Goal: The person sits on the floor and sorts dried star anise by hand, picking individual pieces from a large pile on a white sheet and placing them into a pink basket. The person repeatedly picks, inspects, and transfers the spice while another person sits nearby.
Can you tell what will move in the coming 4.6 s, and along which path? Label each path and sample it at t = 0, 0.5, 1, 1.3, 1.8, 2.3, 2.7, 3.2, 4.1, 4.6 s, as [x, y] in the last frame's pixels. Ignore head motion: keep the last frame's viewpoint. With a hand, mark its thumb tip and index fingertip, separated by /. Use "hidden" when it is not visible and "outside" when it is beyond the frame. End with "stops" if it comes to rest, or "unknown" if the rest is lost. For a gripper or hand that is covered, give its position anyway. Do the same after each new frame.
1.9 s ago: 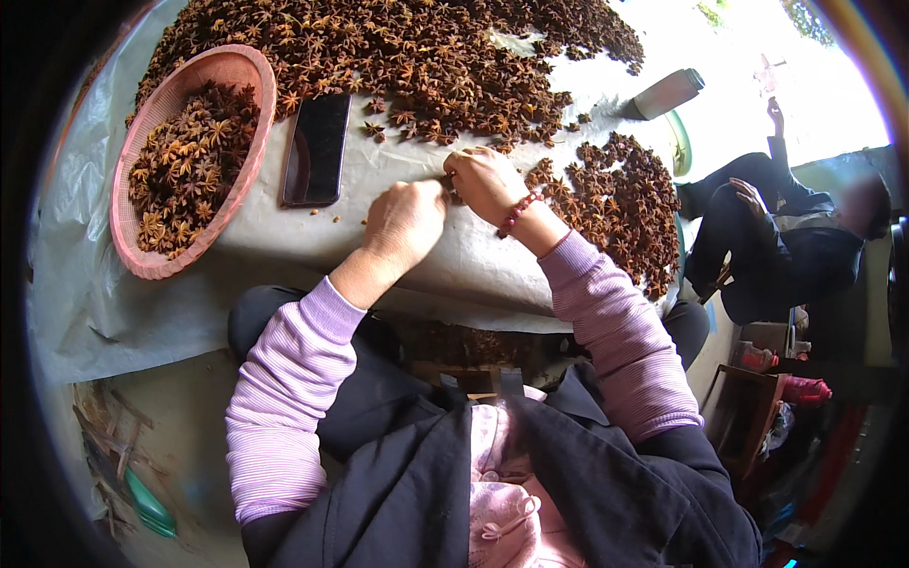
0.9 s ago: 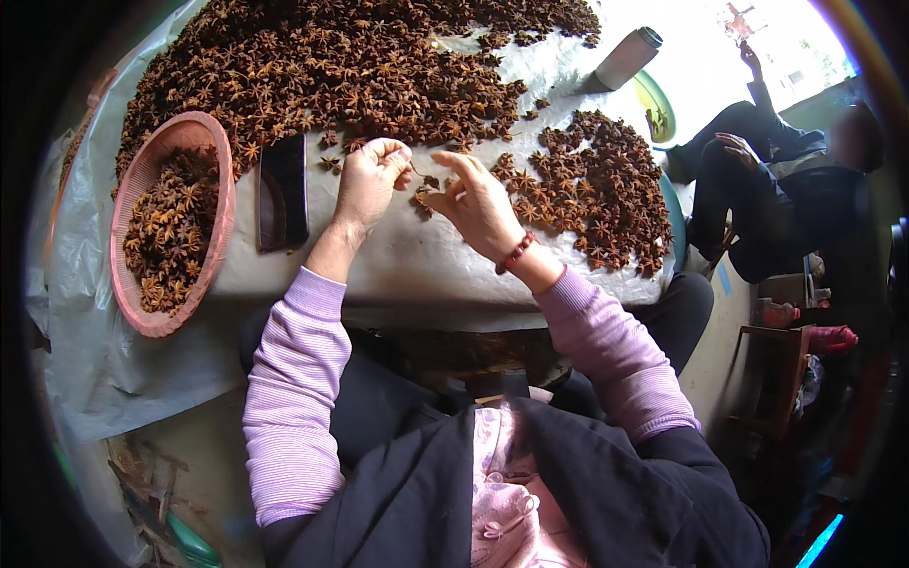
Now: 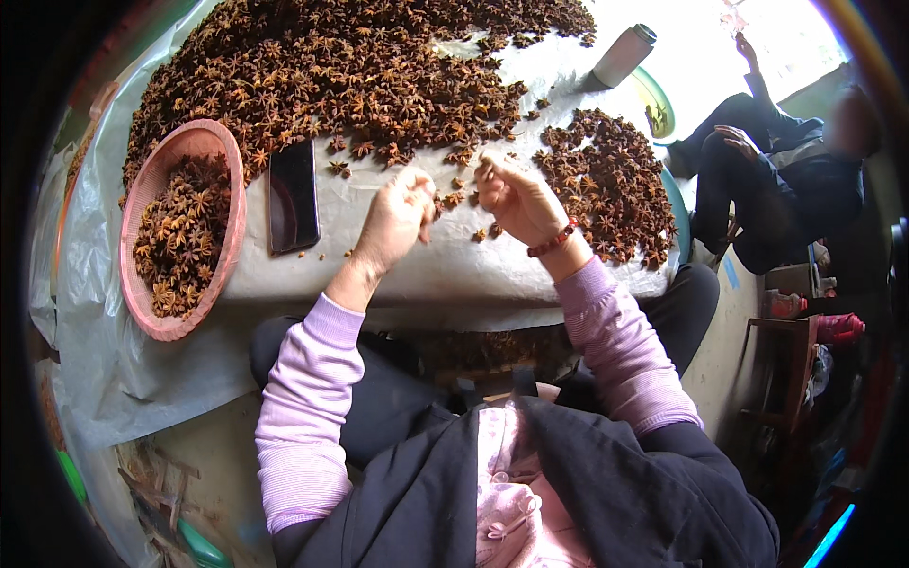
small cluster of star anise pieces: [480, 213] [480, 213] [480, 213] [480, 213] [480, 213] [480, 213] [480, 213] [552, 169] hidden hidden
left hand: [427, 186]/[435, 194] [439, 190]/[442, 194] [390, 163]/[393, 161] [386, 159]/[389, 156] [404, 136]/[403, 142] [426, 161]/[426, 157] [486, 339]/[493, 323] [423, 173]/[425, 168] [488, 197]/[495, 193] [416, 165]/[429, 158]
right hand: [494, 163]/[484, 161] [468, 144]/[469, 147] [485, 150]/[489, 148] [503, 150]/[508, 149] [488, 145]/[489, 147] [490, 145]/[498, 148] [533, 161]/[534, 163] [496, 190]/[489, 183] [504, 198]/[505, 197] [537, 231]/[545, 237]

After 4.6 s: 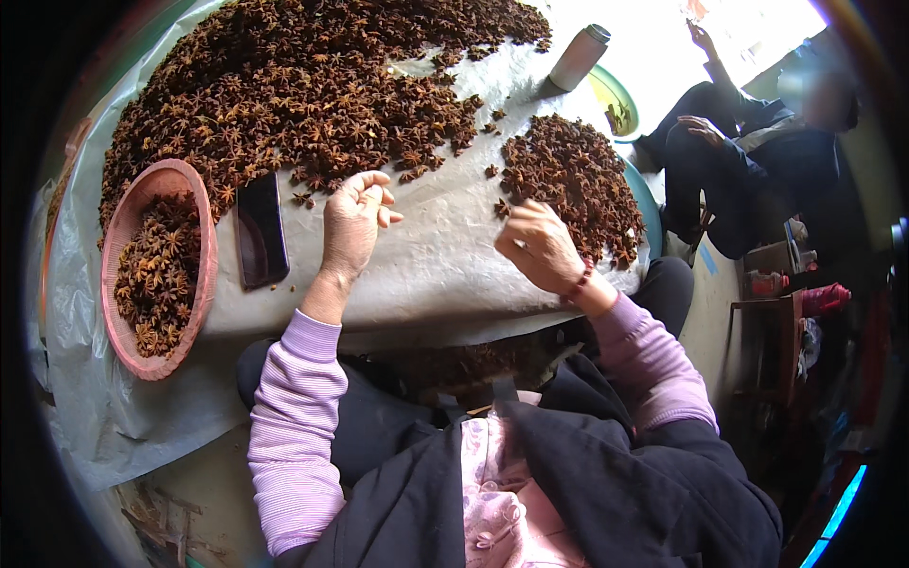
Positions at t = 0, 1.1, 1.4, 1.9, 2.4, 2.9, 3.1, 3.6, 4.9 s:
dried star anise piece: hidden [432, 166] [300, 158] hidden hidden hidden hidden hidden hidden
dried star anise piece: hidden hidden hidden hidden hidden [430, 178] [430, 198] hidden hidden
left hand: [377, 189]/[390, 180] [438, 232]/[444, 229] [416, 212]/[426, 212] [351, 192]/[359, 186] [323, 198]/[314, 169] [422, 180]/[426, 165] [422, 203]/[426, 188] [424, 213]/[433, 199] [498, 296]/[475, 299]
right hand: [501, 244]/[510, 249] [408, 145]/[408, 154] [264, 130]/[273, 154] [418, 170]/[414, 175] [426, 132]/[430, 135] [431, 172]/[428, 175] [438, 203]/[439, 201] [450, 228]/[449, 243] [435, 169]/[436, 162]

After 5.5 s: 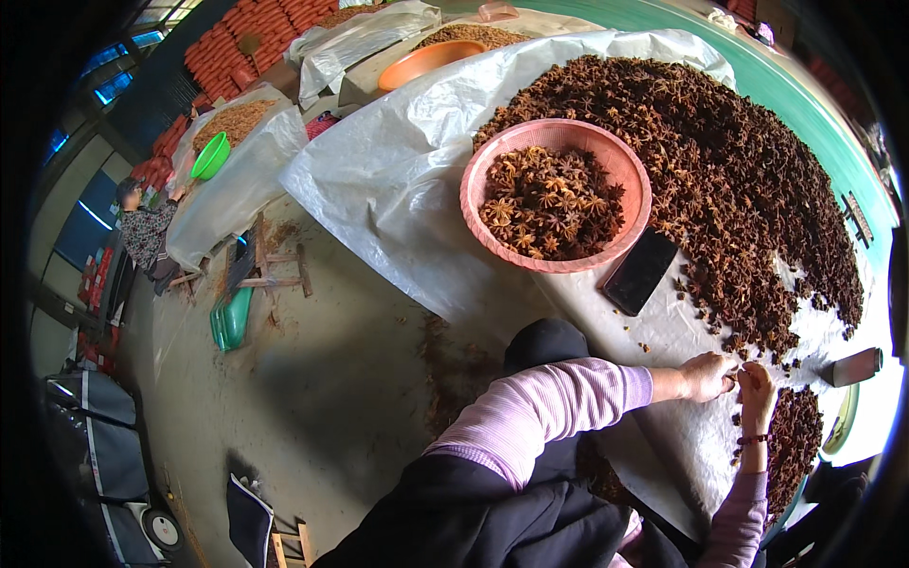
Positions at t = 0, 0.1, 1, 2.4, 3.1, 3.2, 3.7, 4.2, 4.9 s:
dried star anise piece: hidden hidden hidden hidden [732, 345] [729, 337] [734, 356] [722, 398] hidden
left hand: [730, 378]/[724, 384] [729, 380]/[722, 389] [697, 407]/[689, 405] [715, 329]/[715, 328] [703, 322]/[700, 327] [706, 324]/[703, 328] [729, 351]/[734, 352] [725, 390]/[728, 391] [701, 343]/[713, 331]
right hand: [744, 372]/[742, 367] [741, 371]/[736, 364] [739, 334]/[739, 340] [730, 334]/[733, 326] [740, 349]/[741, 344] [734, 345]/[738, 337] [739, 360]/[736, 352] [735, 402]/[727, 393] [722, 368]/[728, 353]

